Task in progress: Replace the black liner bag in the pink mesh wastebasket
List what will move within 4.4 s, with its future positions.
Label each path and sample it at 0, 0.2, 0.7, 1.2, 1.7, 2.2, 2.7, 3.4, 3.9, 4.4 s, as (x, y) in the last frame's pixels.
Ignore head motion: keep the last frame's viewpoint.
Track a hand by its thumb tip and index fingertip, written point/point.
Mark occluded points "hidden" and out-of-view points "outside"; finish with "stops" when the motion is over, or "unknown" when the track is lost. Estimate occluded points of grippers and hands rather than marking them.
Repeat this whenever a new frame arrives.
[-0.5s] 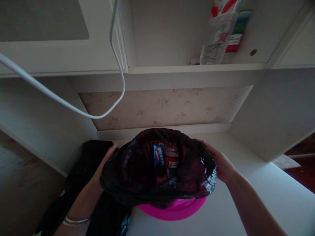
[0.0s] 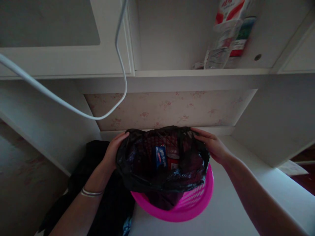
black liner bag with trash: (162, 165) (161, 162) (156, 155) (157, 160) (164, 162) (166, 159) (167, 158) (167, 162) (163, 163) (163, 163)
left hand: (132, 133)/(134, 131) (133, 126)/(135, 123) (125, 116)/(128, 113) (104, 155)/(108, 137) (104, 127)/(105, 129) (133, 156)/(130, 142) (114, 129)/(120, 129) (162, 151)/(163, 145) (160, 149)/(160, 137) (171, 140)/(171, 136)
right hand: (193, 136)/(190, 128) (191, 130)/(189, 121) (194, 117)/(196, 107) (212, 150)/(225, 119) (227, 124)/(225, 129) (200, 158)/(193, 137) (222, 131)/(212, 129) unknown

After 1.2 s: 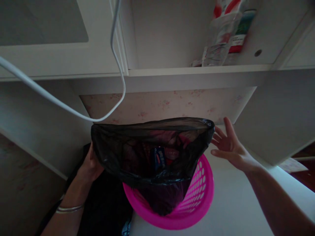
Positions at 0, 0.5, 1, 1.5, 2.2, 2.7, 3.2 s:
black liner bag with trash: (155, 163) (162, 165) (164, 161) (165, 161) (165, 166) (161, 167) (161, 167)
left hand: (99, 160)/(104, 139) (99, 130)/(100, 132) (130, 160)/(127, 144) (109, 131)/(116, 131) (160, 153)/(160, 147) (157, 152)/(157, 139) (169, 142)/(169, 137)
right hand: (212, 151)/(224, 118) (227, 124)/(225, 130) (199, 160)/(192, 138) (222, 131)/(212, 129) unknown

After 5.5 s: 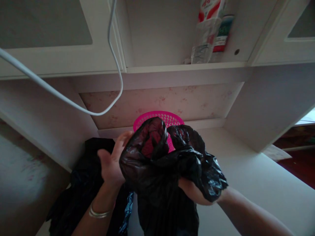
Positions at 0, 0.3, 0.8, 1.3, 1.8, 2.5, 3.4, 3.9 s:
black liner bag with trash: hidden (164, 179) (163, 182) (164, 177) (159, 169) (162, 180) (164, 190) (168, 195)

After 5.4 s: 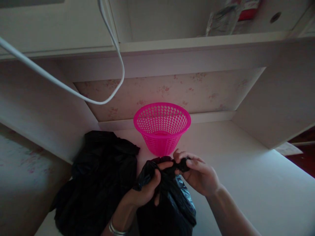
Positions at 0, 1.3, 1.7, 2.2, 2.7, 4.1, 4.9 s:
black liner bag with trash: (167, 203) (163, 205) (165, 207) (168, 208) (169, 206) (167, 193) (165, 202)
left hand: (161, 168)/(172, 167) (163, 178)/(167, 173) (163, 190)/(168, 188) (166, 185)/(162, 192) (162, 189)/(166, 197) (159, 210)/(166, 198) (167, 182)/(172, 183)
right hand: (186, 165)/(177, 161) (176, 182)/(173, 180) (178, 182)/(166, 173) (170, 176)/(162, 162) (164, 168)/(166, 178) (173, 153)/(171, 158) (171, 172)/(165, 168)

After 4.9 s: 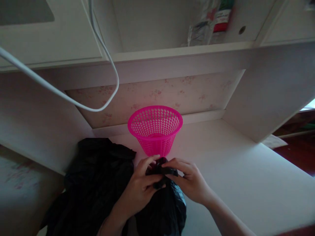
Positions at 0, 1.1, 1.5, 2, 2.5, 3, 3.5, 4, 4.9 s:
black liner bag with trash: (161, 203) (164, 200) (209, 168) (229, 154) stops
empty black liner bag: (91, 187) (91, 187) (91, 187) (91, 187) (91, 187) (96, 191) (97, 184) (102, 197) (78, 205)
left hand: (162, 182)/(167, 183) (171, 171)/(171, 157) (164, 179)/(166, 183) (171, 196)/(170, 204) unknown
right hand: (165, 172)/(159, 168) (167, 172)/(165, 181) (215, 148)/(207, 146) (229, 129)/(227, 131) (225, 140)/(247, 129) (152, 179)/(153, 171) (165, 155)/(164, 154) (164, 176)/(166, 168) (138, 169)/(135, 166)

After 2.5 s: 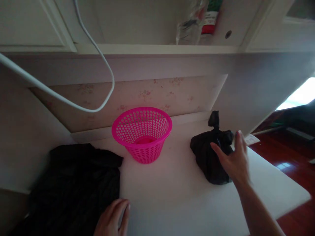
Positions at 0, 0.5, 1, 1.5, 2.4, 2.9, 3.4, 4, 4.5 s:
empty black liner bag: (74, 191) (67, 223) (71, 222) (83, 232) outside outside (96, 228) (63, 141) (52, 113)
pink mesh wastebasket: (143, 134) (143, 134) (143, 134) (143, 134) (143, 134) (143, 134) (143, 134) (143, 134) (143, 151)
right hand: (213, 144)/(231, 132) (139, 189)/(141, 179) (153, 162)/(152, 160) (152, 186)/(155, 174) (122, 182)/(119, 178) (142, 194)/(143, 167) (158, 172)/(148, 169) (150, 154)/(151, 139) (152, 169)/(148, 169)

